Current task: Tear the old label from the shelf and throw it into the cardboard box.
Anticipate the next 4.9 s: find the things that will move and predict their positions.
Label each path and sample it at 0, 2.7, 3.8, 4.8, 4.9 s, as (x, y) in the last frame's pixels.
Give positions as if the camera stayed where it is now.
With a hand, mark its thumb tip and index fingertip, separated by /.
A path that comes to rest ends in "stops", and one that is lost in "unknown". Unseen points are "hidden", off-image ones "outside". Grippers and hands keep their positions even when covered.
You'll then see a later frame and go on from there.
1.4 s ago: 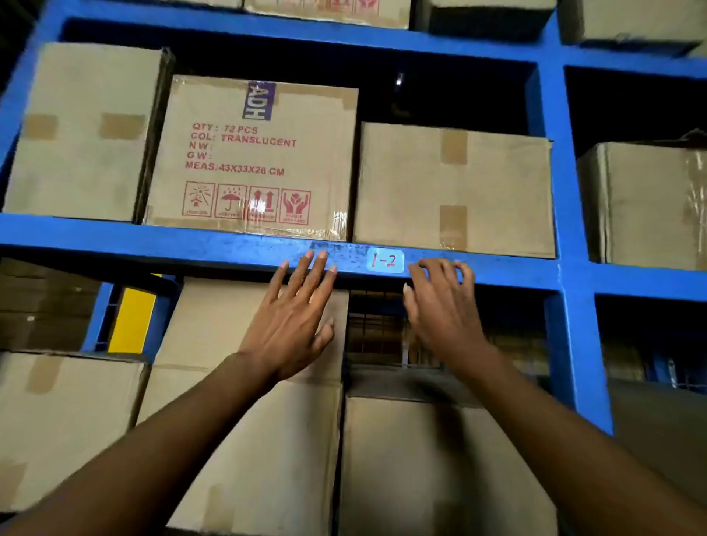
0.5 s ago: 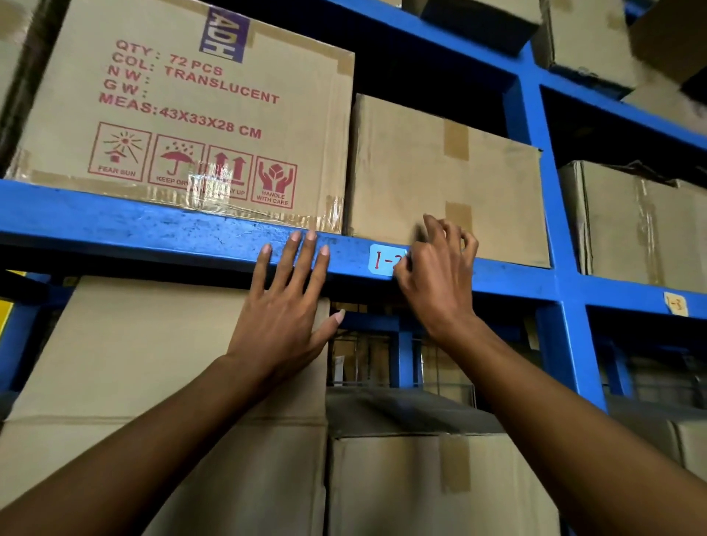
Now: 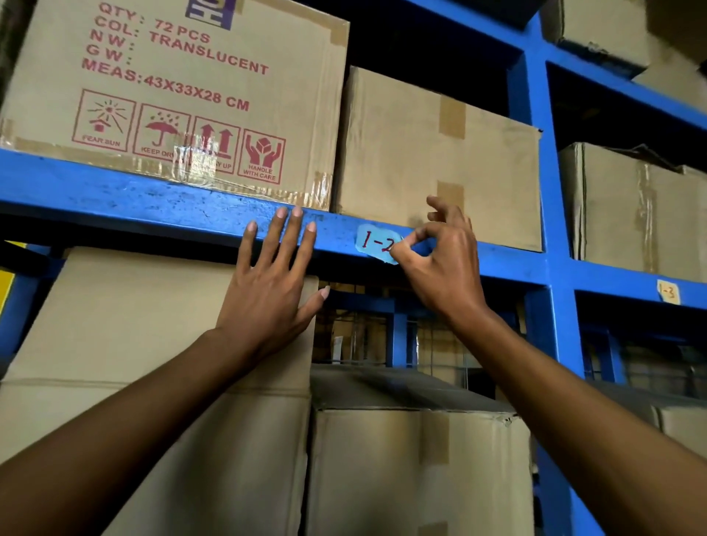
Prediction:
left hand: (327, 285)/(307, 223) outside outside outside outside

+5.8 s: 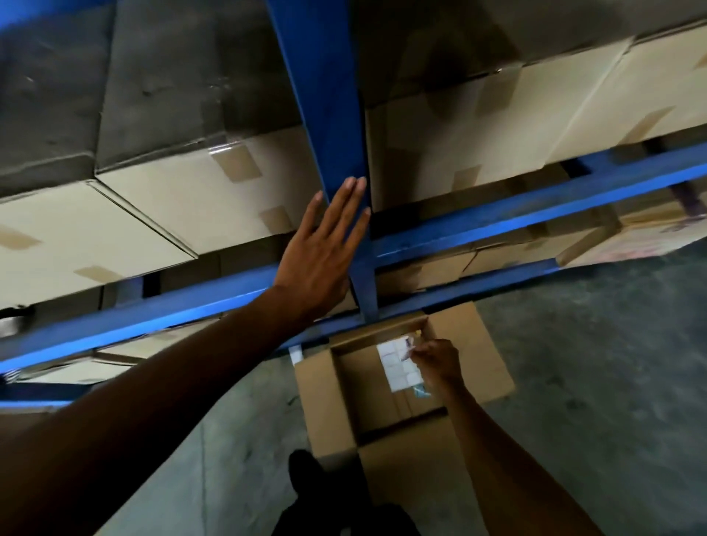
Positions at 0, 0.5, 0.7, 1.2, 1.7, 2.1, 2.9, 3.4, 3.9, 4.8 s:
purple 1-4 label: (410, 351) (433, 346) (445, 331) hidden hidden hidden hidden hidden (404, 366) (404, 366)
pale orange 1-3 label: hidden hidden hidden hidden hidden hidden hidden hidden (423, 229) (400, 353)
right hand: (408, 356)/(406, 361) (420, 352)/(420, 356) (421, 341)/(418, 352) outside unknown

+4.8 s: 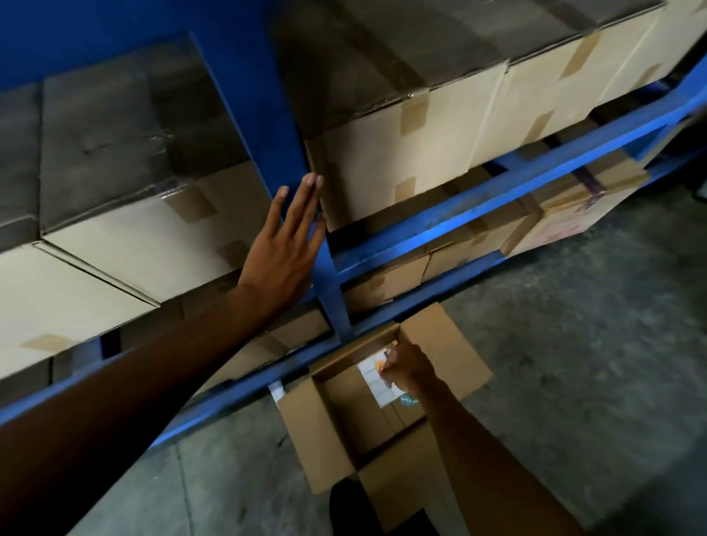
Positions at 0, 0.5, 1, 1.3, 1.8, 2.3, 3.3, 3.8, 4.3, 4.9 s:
pale orange 1-3 label: (380, 365) (373, 402) (373, 402) (373, 402) (373, 402) (373, 402) (373, 402) (373, 402) (373, 402) hidden
salmon pink 1-5 label: outside outside outside outside outside outside (389, 364) (378, 359) (378, 359) hidden
right hand: (384, 366)/(392, 359) (396, 355)/(399, 352) (518, 76)/(522, 78) outside outside outside (396, 371)/(406, 375) (394, 373)/(399, 372) (483, 440)/(492, 431) outside

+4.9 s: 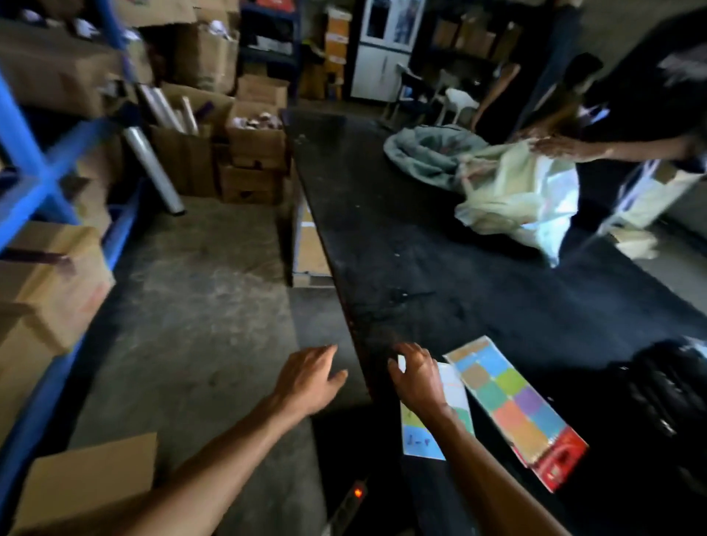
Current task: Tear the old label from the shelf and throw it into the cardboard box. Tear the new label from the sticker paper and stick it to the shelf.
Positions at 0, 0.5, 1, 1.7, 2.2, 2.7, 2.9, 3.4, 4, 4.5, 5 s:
sticker sheet with numbered labels: (435, 411) (431, 399) (423, 392) (285, 277) hidden hidden hidden hidden hidden hidden hidden
lime green 1-2 label: (411, 413) (411, 413) (400, 399) (274, 275) hidden hidden hidden hidden hidden hidden hidden
left hand: (347, 366)/(337, 337) (410, 398)/(398, 366) (385, 397)/(371, 385) (250, 277)/(252, 268) unknown
right hand: (391, 363)/(393, 349) (431, 395)/(434, 379) (420, 398)/(421, 379) (313, 297)/(302, 301) outside unknown

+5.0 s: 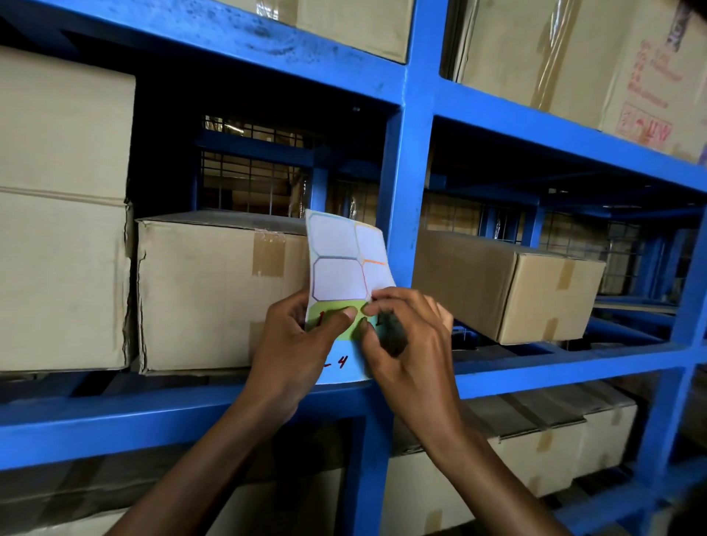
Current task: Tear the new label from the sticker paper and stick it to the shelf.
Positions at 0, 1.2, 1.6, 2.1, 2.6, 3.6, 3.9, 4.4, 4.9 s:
sticker sheet with numbered labels: (351, 301) (349, 322) (342, 291) (342, 283) (343, 284) (338, 292) (341, 297) (343, 314) (330, 320)
lime green 1-2 label: (337, 317) (324, 317) (326, 309) (327, 309) (324, 312) (325, 311) (328, 314) (333, 326) (312, 321)
left hand: (352, 309)/(354, 290) (348, 314)/(343, 278) (342, 293)/(332, 263) (349, 298)/(343, 268) (347, 300)/(344, 272) (342, 302)/(344, 275) (342, 329)/(341, 267) (349, 352)/(327, 256) (322, 287)/(328, 292)
right hand: (360, 323)/(361, 311) (366, 310)/(360, 301) (358, 303)/(356, 286) (354, 301)/(353, 288) (354, 307)/(348, 303) (356, 304)/(358, 303) (348, 305)/(349, 315) (348, 306)/(353, 318) (333, 311)/(335, 313)

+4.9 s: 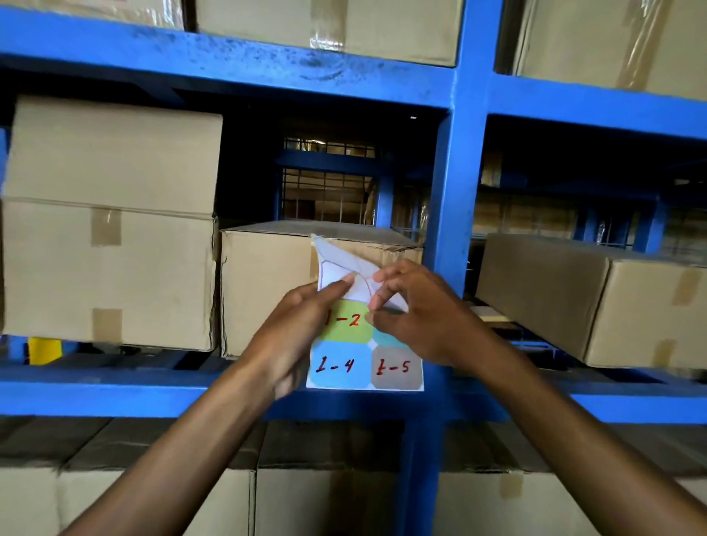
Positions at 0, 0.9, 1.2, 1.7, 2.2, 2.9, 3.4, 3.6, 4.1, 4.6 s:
sticker sheet with numbered labels: (362, 320) (321, 318) (271, 274) (223, 197) (222, 177) (217, 179) (206, 180) (202, 176) (205, 179) (223, 188)
lime green 1-2 label: (346, 320) (311, 292) (310, 183) (250, 61) (244, 57) (247, 59) stops
left hand: (355, 289)/(364, 295) (289, 281)/(306, 289) (266, 236)/(234, 157) (246, 161)/(235, 59) (248, 143)/(236, 38) (238, 145)/(235, 50) (231, 143)/(234, 52) (230, 139)/(239, 52) (238, 149)/(246, 49) (244, 154)/(240, 65)
right hand: (366, 312)/(367, 314) (342, 294)/(344, 289) (345, 180)/(338, 188) (287, 47)/(293, 67) (278, 39)/(284, 56) (277, 37)/(285, 59) (285, 43)/(287, 53) (286, 43)/(289, 54) (293, 71)/(277, 36) (310, 119)/(291, 78)

